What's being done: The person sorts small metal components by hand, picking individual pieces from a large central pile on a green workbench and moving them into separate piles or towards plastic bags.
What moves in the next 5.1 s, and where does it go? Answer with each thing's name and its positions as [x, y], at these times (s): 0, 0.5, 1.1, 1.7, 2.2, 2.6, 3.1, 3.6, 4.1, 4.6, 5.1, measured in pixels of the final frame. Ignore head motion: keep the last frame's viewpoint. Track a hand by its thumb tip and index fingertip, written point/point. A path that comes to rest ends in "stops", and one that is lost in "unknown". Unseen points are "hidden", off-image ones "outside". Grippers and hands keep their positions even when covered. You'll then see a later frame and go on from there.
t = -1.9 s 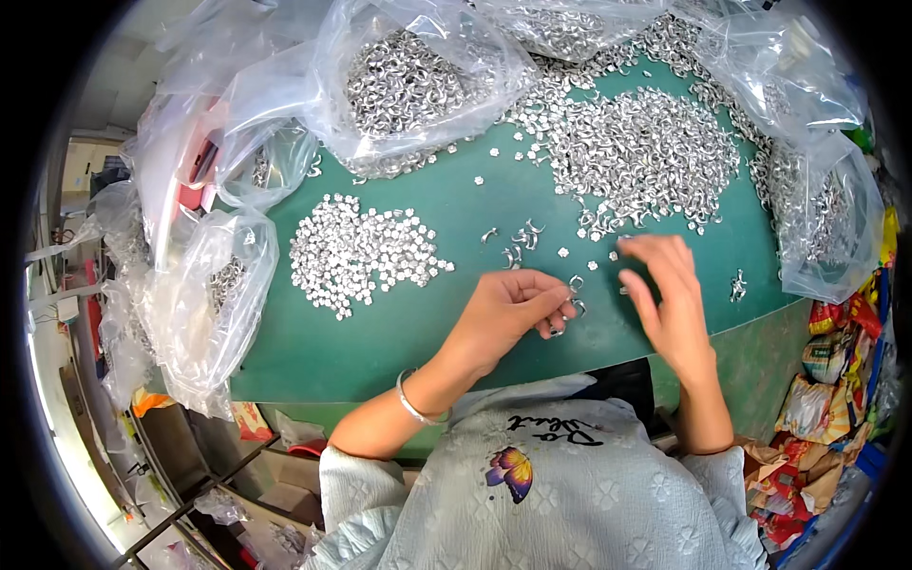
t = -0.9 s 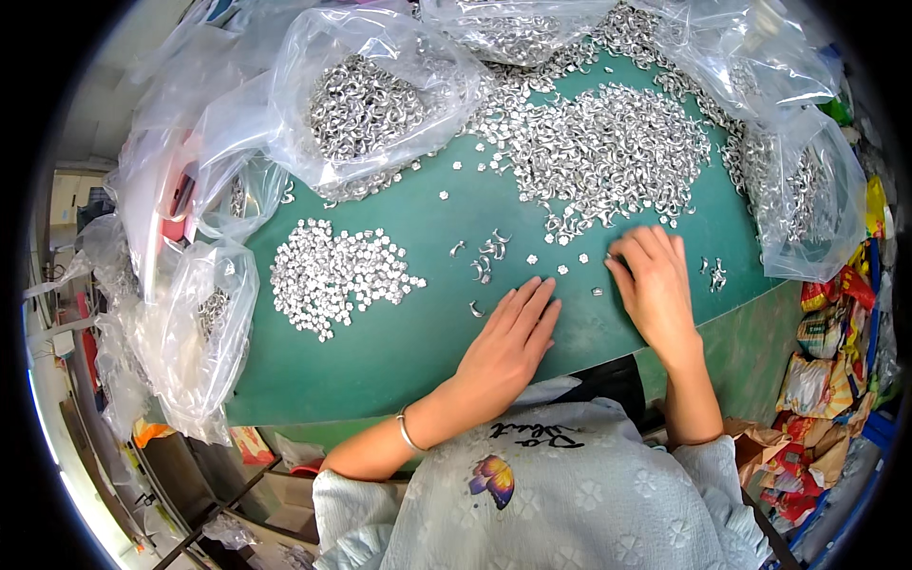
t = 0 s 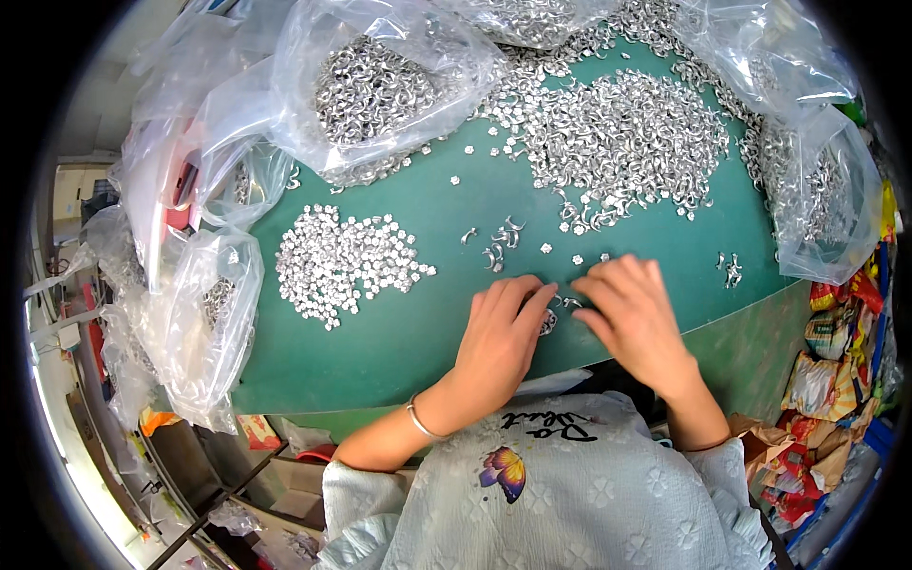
small bunch of curved silver pieces: [547, 322] hidden hidden [543, 323] [539, 323] [513, 336] [497, 327] [482, 318] [469, 331] [474, 346] [474, 346]
left hand: [545, 324]/[552, 286] [557, 294]/[560, 284] [553, 315]/[566, 292] [554, 332]/[550, 287] [542, 338]/[540, 310] [514, 346]/[516, 325] [506, 335]/[507, 301] [516, 341]/[503, 302] [504, 347]/[495, 318] [476, 319]/[470, 291] [484, 298]/[478, 274]
right hand: [583, 309]/[582, 290] [575, 311]/[584, 282] [821, 249]/[825, 246] [714, 278]/[726, 260] [577, 324]/[578, 311] [698, 274]/[706, 267] [582, 289]/[577, 255] [554, 281]/[543, 248] [552, 293]/[548, 270] [541, 317]/[536, 297] [541, 295]/[541, 285]

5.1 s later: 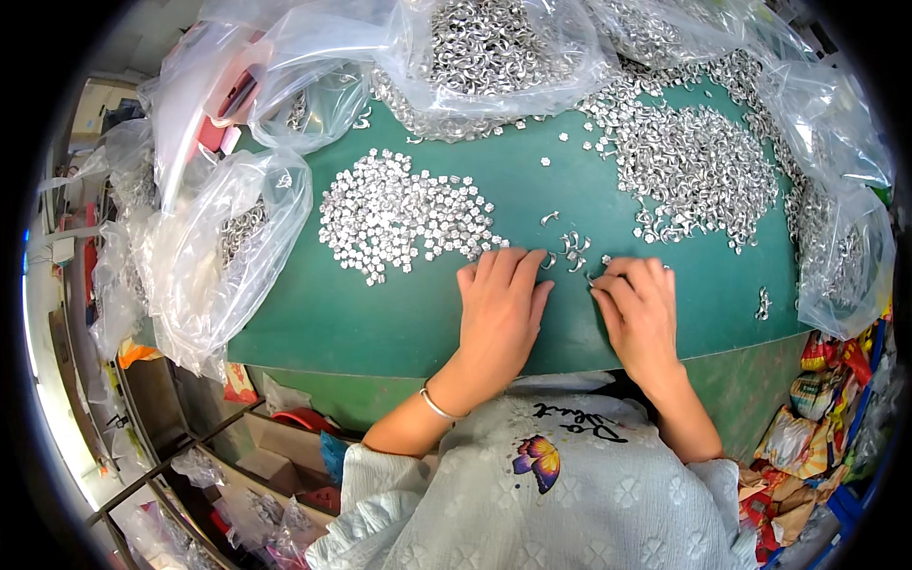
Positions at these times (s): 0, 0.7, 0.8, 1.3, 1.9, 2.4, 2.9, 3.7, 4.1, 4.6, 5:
small bunch of curved silver pieces: [531, 329] [531, 329] [531, 329] [531, 329] [531, 329] [531, 329] [531, 329] [531, 329] [531, 329] [556, 308] [496, 311]
left hand: [542, 284]/[544, 258] [548, 299]/[554, 274] [540, 299]/[546, 274] [577, 313]/[582, 280] [566, 297]/[566, 286] [537, 293]/[541, 260] [542, 266]/[576, 237] [520, 275]/[537, 245] [518, 298]/[549, 266] [567, 333]/[566, 310] [456, 314]/[457, 300]
right hand: [596, 292]/[600, 282] [596, 255]/[594, 237] [606, 264]/[606, 250] [733, 283]/[738, 280] [585, 305]/[586, 283] [745, 292]/[755, 289] [701, 274]/[709, 261] [583, 239]/[573, 214] [581, 293]/[587, 284] [589, 279]/[582, 261] [678, 275]/[689, 254]

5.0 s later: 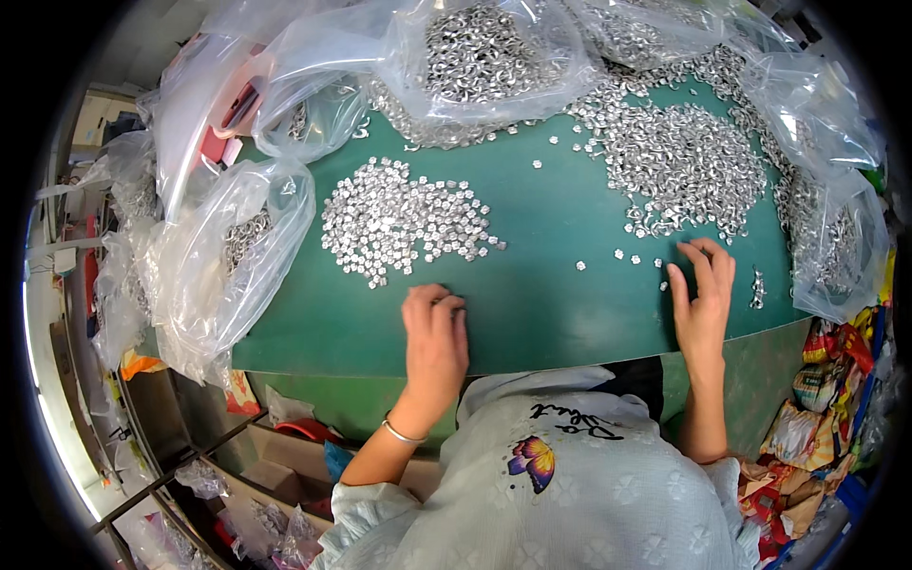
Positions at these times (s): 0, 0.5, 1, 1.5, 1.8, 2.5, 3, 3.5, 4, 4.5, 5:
small bunch of curved silver pieces: [496, 309] [419, 315] stops
curved silver metal piece: hidden hidden hidden hidden hidden hidden hidden [654, 261] [631, 280] [571, 300] [673, 295]
left hand: [456, 315]/[457, 300] [526, 316]/[532, 284] [628, 284]/[648, 258] [588, 229]/[609, 194] [561, 234]/[579, 198] [555, 255]/[567, 226] [556, 248]/[559, 230] [591, 253]/[603, 233] [580, 287]/[585, 274] [558, 308]/[569, 291] [544, 300]/[553, 263]
right hand: [672, 268]/[681, 247] [609, 310]/[607, 269] [672, 256]/[683, 226] [611, 261]/[614, 216] [642, 281]/[644, 250] [643, 224]/[646, 219] [637, 225]/[639, 218] [656, 269]/[656, 258] [625, 290]/[629, 267] [569, 308]/[577, 290] [666, 300]/[679, 285]

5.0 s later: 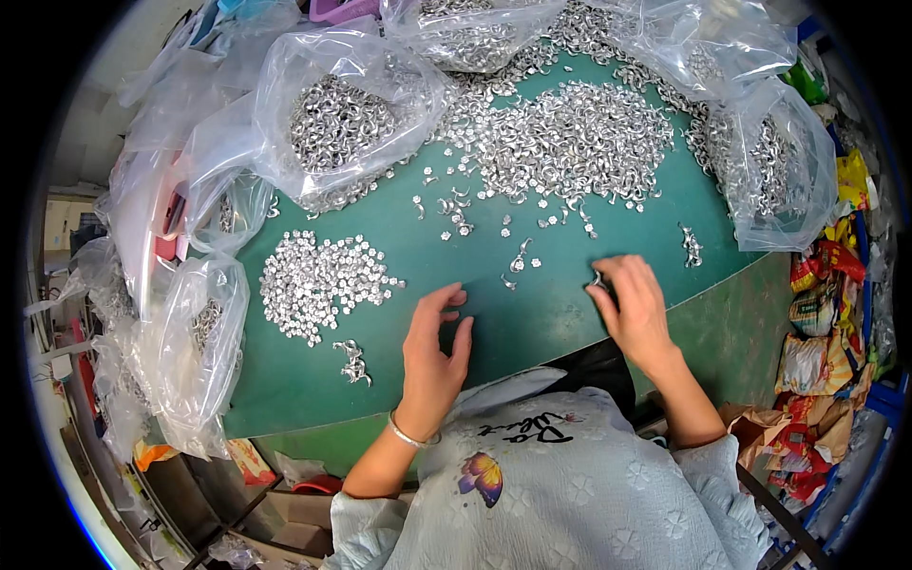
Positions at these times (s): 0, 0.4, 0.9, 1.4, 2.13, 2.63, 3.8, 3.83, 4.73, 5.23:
curved silver metal piece: [596, 281] [608, 281] [572, 297] [618, 275] hidden hidden hidden hidden hidden hidden
left hand: [462, 322]/[456, 286] [495, 312]/[495, 279] [508, 303]/[510, 285] [492, 296]/[494, 272] [505, 271]/[519, 245] [483, 288]/[485, 274] [385, 351]/[361, 333] [383, 352]/[354, 333] [401, 353]/[371, 333] [384, 361]/[366, 340]
right hand: [590, 287]/[598, 269] [610, 289]/[619, 265] [571, 310]/[574, 287] [620, 280]/[625, 270] [573, 251]/[575, 229] [618, 245]/[625, 240] [438, 342]/[436, 335] [430, 345]/[428, 337] [512, 227]/[519, 178] [499, 249]/[490, 207]

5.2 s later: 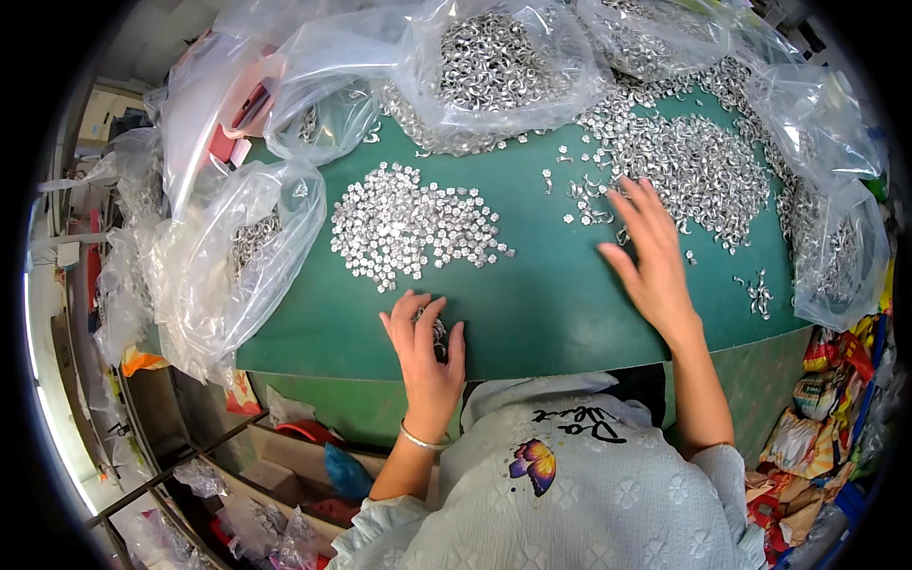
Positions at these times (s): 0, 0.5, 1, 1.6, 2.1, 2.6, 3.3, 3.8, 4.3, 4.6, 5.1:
left hand: [453, 327]/[444, 300] [539, 221]/[565, 182] [539, 223]/[551, 197] [542, 234]/[543, 213] [533, 290]/[541, 270] [479, 329]/[482, 300] [544, 326]/[551, 298] [527, 321]/[541, 288] [507, 321]/[520, 304] [543, 287]/[556, 255] [593, 240]/[597, 230]
right hand: [604, 247]/[609, 205] [610, 246]/[608, 208] [578, 196]/[577, 185] [583, 221]/[586, 206] [579, 230]/[580, 219] [531, 330]/[525, 312] [596, 284]/[600, 273] [565, 319]/[568, 311] [632, 257]/[638, 250] [584, 299]/[589, 288] [629, 244]/[637, 237]

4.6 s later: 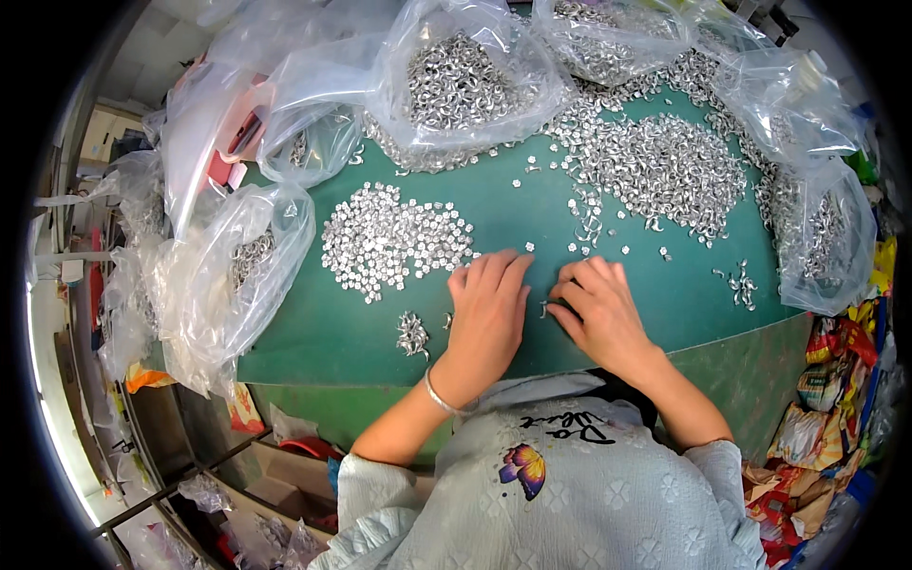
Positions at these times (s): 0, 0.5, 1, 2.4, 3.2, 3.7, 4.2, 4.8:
curved silver metal piece: hidden [602, 242] [598, 271] hidden hidden hidden hidden hidden
left hand: [520, 293]/[529, 261] [568, 245]/[572, 235] [571, 248]/[574, 240] [507, 328]/[520, 309] [565, 233]/[562, 219] [519, 298]/[520, 284] [492, 333]/[494, 321] [482, 332]/[478, 292]
right hand: [561, 303]/[565, 291] [604, 246]/[611, 238] [601, 273]/[609, 268] [672, 262]/[681, 261] [595, 238]/[597, 218] [535, 328]/[532, 307] [582, 286]/[579, 249] [591, 268]/[608, 216]

